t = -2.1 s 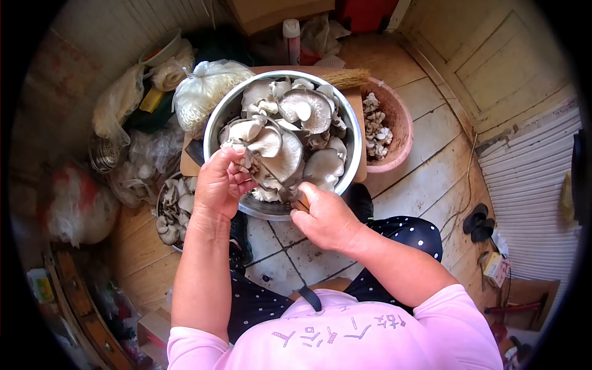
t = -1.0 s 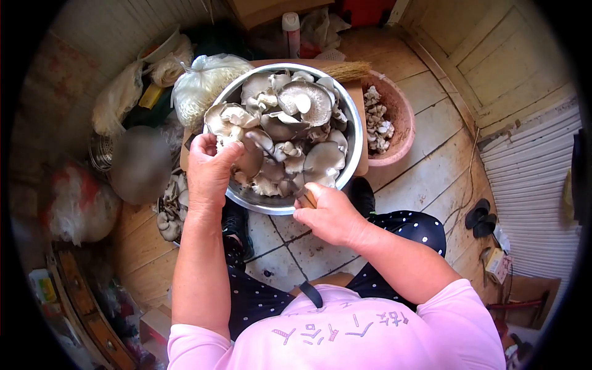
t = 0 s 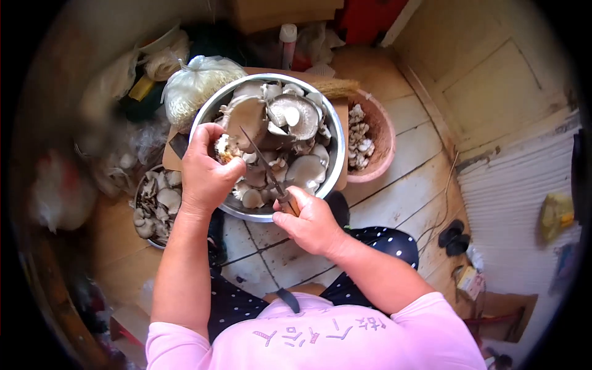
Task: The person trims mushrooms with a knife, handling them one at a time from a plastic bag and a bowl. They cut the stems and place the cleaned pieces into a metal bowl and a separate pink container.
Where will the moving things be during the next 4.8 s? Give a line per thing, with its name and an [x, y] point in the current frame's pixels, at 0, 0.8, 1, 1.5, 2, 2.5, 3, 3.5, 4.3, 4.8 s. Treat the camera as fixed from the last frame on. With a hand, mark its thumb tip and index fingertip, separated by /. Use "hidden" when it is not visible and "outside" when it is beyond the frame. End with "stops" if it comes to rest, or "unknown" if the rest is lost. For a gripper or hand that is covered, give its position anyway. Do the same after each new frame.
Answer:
curved knife with wooden handle: [270, 173] [256, 173] [261, 164] [265, 164] [268, 165] [271, 164] [269, 180] [269, 179] [273, 176] [272, 173]
large oyster mushroom cluster: [240, 127] [211, 117] [210, 130] [225, 133] [235, 137] [256, 150] [233, 141] [231, 141] [226, 137] [209, 149]
left hand: [237, 156]/[223, 133] [210, 141]/[204, 123] [195, 144]/[201, 124] [200, 151]/[210, 127] [209, 153]/[222, 130] [240, 162]/[237, 146] [216, 145]/[218, 133] [216, 143]/[214, 134] [219, 146]/[212, 135] [187, 145]/[193, 135]
right hand: [274, 216]/[279, 208] [258, 215]/[262, 207] [260, 209]/[262, 199] [263, 209]/[268, 199] [267, 208]/[272, 202] [270, 203]/[277, 198] [269, 212]/[276, 204] [271, 211]/[282, 206] stops

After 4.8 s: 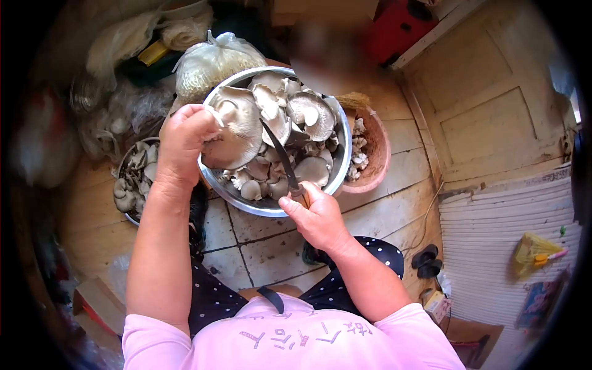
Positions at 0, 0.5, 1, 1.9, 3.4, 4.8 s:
curved knife with wooden handle: [288, 166] [275, 169] [279, 169] [303, 192] [334, 159] [289, 159]
large oyster mushroom cluster: [231, 128] [250, 117] [273, 118] [269, 134] [293, 150] [270, 142]
left hand: [210, 118]/[216, 109] [205, 122]/[222, 109] [233, 138]/[243, 107] [245, 146]/[250, 122] [273, 163]/[276, 148] [268, 157]/[268, 147]
right hand: [284, 200]/[289, 197] [272, 206]/[276, 201] [280, 206]/[285, 195] [295, 206]/[305, 195] [316, 170]/[322, 155] [290, 196]/[290, 186]

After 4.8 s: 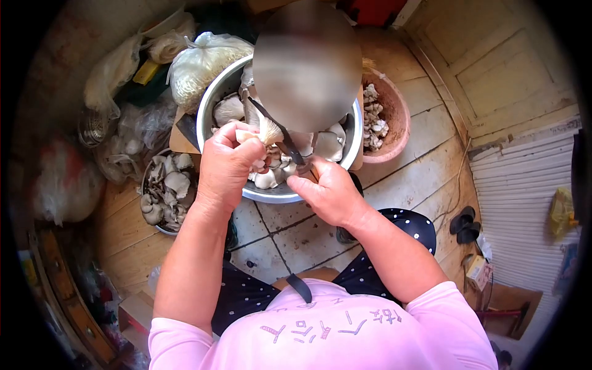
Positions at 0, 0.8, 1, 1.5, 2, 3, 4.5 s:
curved knife with wooden handle: [287, 141] [290, 147] [289, 150] [296, 162] [288, 165] [431, 104] [224, 55]
large oyster mushroom cluster: [264, 128] [259, 124] [250, 119] [250, 123] [249, 153] stops
left hand: [261, 144]/[260, 134] [255, 132]/[252, 128] [250, 127]/[248, 124] [256, 130]/[256, 125] [221, 121]/[224, 116] [349, 149]/[342, 132] [266, 75]/[280, 89]
right hand: [293, 180]/[295, 169] [291, 181]/[297, 184] [288, 182]/[295, 184] [287, 179]/[289, 183] [280, 186]/[290, 189] [408, 119]/[408, 118] [334, 30]/[332, 27]

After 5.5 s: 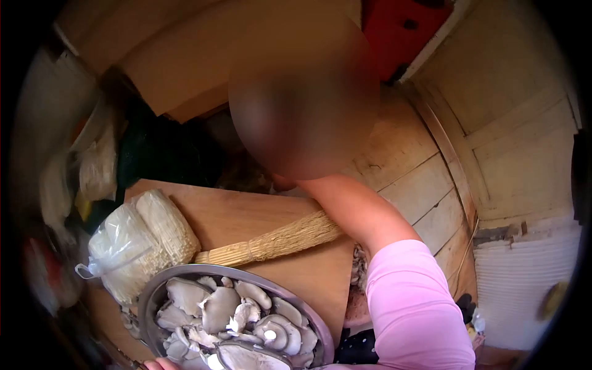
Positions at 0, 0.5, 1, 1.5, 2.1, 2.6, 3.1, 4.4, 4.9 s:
curved knife with wooden handle: [127, 357] [126, 354] [125, 352] outside hidden hidden hidden hidden hidden
left hand: outside outside/[160, 368] outside outside unknown
right hand: [276, 188]/[269, 179] [262, 198]/[260, 190] [266, 182]/[266, 176] [269, 166]/[264, 159] outside outside unknown

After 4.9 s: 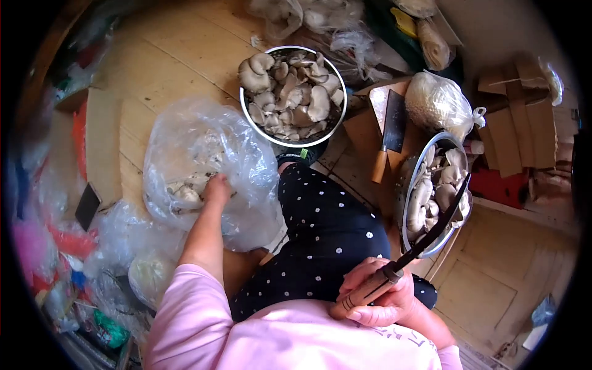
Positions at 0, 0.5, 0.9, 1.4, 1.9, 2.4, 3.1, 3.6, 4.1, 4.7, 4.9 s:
curved knife with wooden handle: [413, 253] [434, 241] [431, 245] [395, 291] [382, 302] [407, 319] [446, 313] [470, 289] [466, 272] [468, 268] [468, 266]
small pale oyster mushroom: [188, 192] [188, 192] [195, 187] [209, 177] [373, 277] [425, 310] [468, 321] [485, 297] [478, 264] stops
left hand: [224, 182]/[226, 178] [229, 176]/[224, 174] [210, 169]/[207, 168] [201, 181]/[204, 165] [378, 301]/[386, 268] [432, 320]/[439, 303] [469, 326]/[474, 313] [484, 298]/[488, 287] [475, 268]/[480, 261] stops
right hand: [348, 319]/[353, 297] [379, 298]/[377, 268] [378, 302]/[378, 280] [363, 323]/[368, 300] [371, 327]/[371, 324] [396, 337]/[397, 332] [433, 328]/[435, 323] [459, 303]/[459, 299] [462, 283]/[455, 279] stops

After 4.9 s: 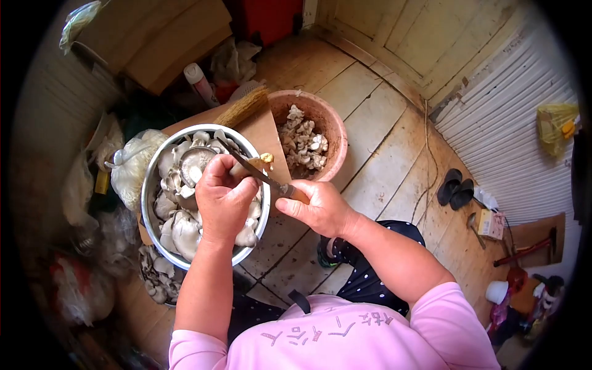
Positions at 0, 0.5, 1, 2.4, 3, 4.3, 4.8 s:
curved knife with wooden handle: [262, 176] [281, 170] [283, 175] [310, 170] [273, 173] [194, 367] [197, 364]
small pale oyster mushroom: [248, 169] [245, 158] [255, 168] [282, 177] [164, 177] hidden hidden
left hand: [251, 179]/[246, 167] [249, 165]/[240, 154] [254, 170]/[250, 154] [277, 176]/[275, 159] [165, 182]/[162, 166] [230, 354]/[222, 351] [236, 358]/[238, 356]
right hand: [280, 204]/[285, 201] [294, 194]/[294, 195] [294, 196]/[294, 194] [304, 179]/[303, 178] [281, 211]/[281, 201] outside outside

